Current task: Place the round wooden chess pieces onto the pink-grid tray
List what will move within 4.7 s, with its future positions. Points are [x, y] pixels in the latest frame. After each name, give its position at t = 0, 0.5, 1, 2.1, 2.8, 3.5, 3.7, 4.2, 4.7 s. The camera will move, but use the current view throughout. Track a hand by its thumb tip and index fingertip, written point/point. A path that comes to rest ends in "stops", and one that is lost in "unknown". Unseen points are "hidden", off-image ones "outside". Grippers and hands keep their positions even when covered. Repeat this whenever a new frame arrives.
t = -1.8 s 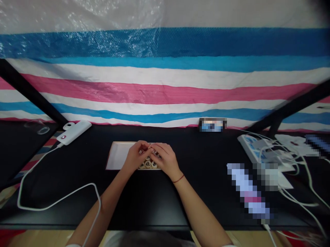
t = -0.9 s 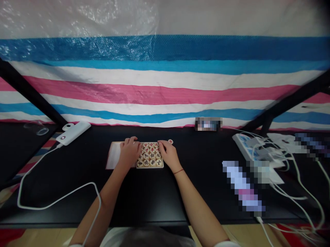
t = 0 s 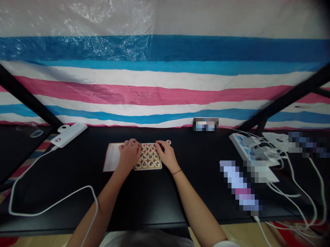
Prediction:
round wooden chess piece: hidden [143, 143] [153, 146] [168, 142] [169, 141] [166, 138] stops
left hand: [139, 147]/[139, 147] [143, 141]/[144, 140] [150, 143]/[150, 142] [137, 141]/[139, 139] [137, 141]/[139, 140] [134, 141]/[137, 139] [135, 142]/[138, 140] stops
right hand: [157, 144]/[155, 143] [154, 146]/[153, 140] [153, 149]/[150, 142] [167, 144]/[167, 143] [169, 144]/[169, 144] [166, 141]/[167, 140] [165, 140]/[166, 139] [165, 137]/[165, 136] [165, 138]/[166, 136]

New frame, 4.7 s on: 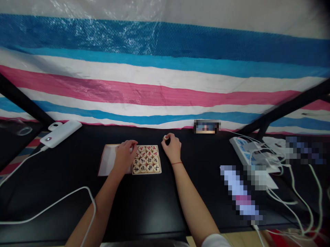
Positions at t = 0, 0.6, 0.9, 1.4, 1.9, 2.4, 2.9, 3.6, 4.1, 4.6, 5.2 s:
round wooden chess piece: hidden hidden hidden hidden [158, 144] [173, 141] [169, 138] hidden hidden hidden hidden
round wooden chess piece: hidden hidden hidden hidden [148, 146] [141, 142] [145, 144] [171, 137] stops
left hand: [135, 145]/[138, 144] [138, 147]/[136, 149] [141, 148]/[138, 150] [142, 149]/[141, 150] [148, 148]/[147, 145] [144, 146]/[142, 139] [147, 149]/[146, 140] [148, 151]/[150, 143] [143, 149]/[146, 145] [143, 147]/[143, 148] [149, 148]/[147, 150]
right hand: [165, 140]/[166, 138] [157, 146]/[157, 149] [156, 146]/[156, 149] [157, 146]/[156, 148] [160, 147]/[160, 141] [172, 142]/[173, 140] [172, 141]/[171, 136] [171, 141]/[170, 138] [170, 141]/[169, 138] [168, 141]/[167, 138] [158, 144]/[156, 144]

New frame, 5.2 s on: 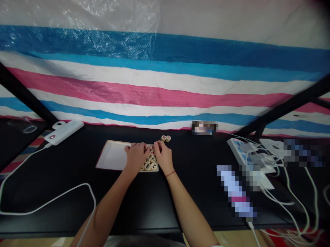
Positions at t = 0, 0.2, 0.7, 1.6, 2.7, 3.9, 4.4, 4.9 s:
round wooden chess piece: hidden [153, 146] [176, 139] [171, 139] hidden hidden hidden hidden
round wooden chess piece: hidden [148, 144] [143, 142] [151, 148] [173, 139] stops
left hand: [148, 147]/[146, 149] [147, 145]/[147, 143] [144, 144]/[144, 140] [148, 151]/[151, 143] [145, 149]/[146, 140] [143, 148]/[146, 140] [139, 145]/[142, 141] [151, 147]/[147, 150]
right hand: [156, 143]/[154, 144] [154, 147]/[152, 142] [175, 140]/[177, 135] [153, 148]/[152, 145] [173, 141]/[174, 138] unknown

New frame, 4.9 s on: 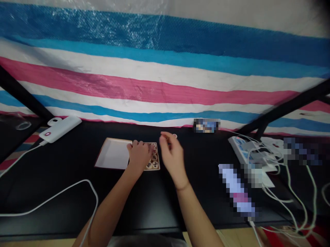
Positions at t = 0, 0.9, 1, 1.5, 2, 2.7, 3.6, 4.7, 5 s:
round wooden chess piece: hidden [163, 139] [174, 136] [180, 139] [180, 139] hidden hidden hidden hidden
round wooden chess piece: hidden [150, 139] [150, 139] [150, 140] [157, 144] [179, 138] stops
left hand: [152, 145]/[148, 148] [152, 140]/[151, 139] [151, 139]/[150, 137] [151, 143]/[151, 135] [154, 148]/[158, 139] [152, 145]/[156, 139] [139, 149]/[138, 149] [143, 152]/[143, 151] [144, 153]/[146, 150]
right hand: [163, 144]/[160, 137] [164, 141]/[164, 135] [172, 139]/[173, 133] [179, 139]/[179, 137] [157, 146]/[157, 142] [179, 141]/[180, 138] [157, 144]/[153, 144] stops

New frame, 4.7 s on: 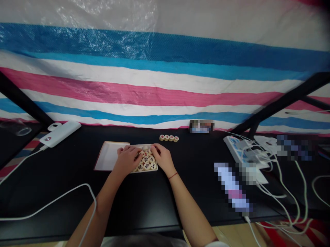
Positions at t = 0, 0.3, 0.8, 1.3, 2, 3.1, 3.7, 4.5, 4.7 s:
round wooden chess piece: hidden hidden [145, 148] [166, 143] [162, 143] hidden hidden hidden hidden
round wooden chess piece: hidden hidden [143, 148] [134, 144] [145, 149] [164, 142] stops
left hand: [141, 154]/[142, 152] [142, 155]/[144, 152] [144, 149]/[143, 142] [139, 146]/[137, 141] [143, 154]/[147, 144] [144, 152]/[147, 147] [140, 149]/[140, 149] [143, 148]/[144, 147] [142, 149]/[145, 149]
right hand: [153, 147]/[150, 147] [153, 147]/[150, 147] [145, 154]/[144, 146] [165, 144]/[165, 141] [144, 154]/[144, 150] [163, 145]/[162, 142] [158, 145]/[157, 142] [152, 150]/[150, 149] [152, 149]/[149, 149]

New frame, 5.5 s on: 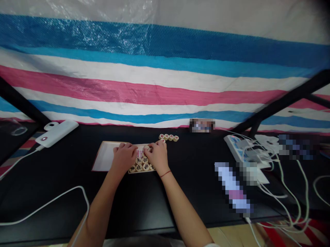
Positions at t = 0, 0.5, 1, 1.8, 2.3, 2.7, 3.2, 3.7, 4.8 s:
round wooden chess piece: hidden hidden hidden [145, 149] [173, 145] [169, 142] hidden hidden hidden
round wooden chess piece: hidden hidden hidden [141, 147] [132, 141] [141, 145] [165, 142] stops
left hand: [135, 150]/[138, 150] [132, 151]/[134, 151] [132, 153]/[132, 153] [143, 146]/[143, 146] [138, 143]/[134, 138] [145, 148]/[143, 141] [148, 153]/[149, 142] [146, 151]/[148, 143] [145, 154]/[143, 155]
right hand: [146, 147]/[147, 148] [145, 154]/[144, 155] [145, 153]/[143, 153] [143, 152]/[143, 146] [173, 144]/[174, 145] [169, 141]/[168, 140] [163, 143]/[164, 141] [168, 145]/[169, 143] [149, 150]/[148, 149]

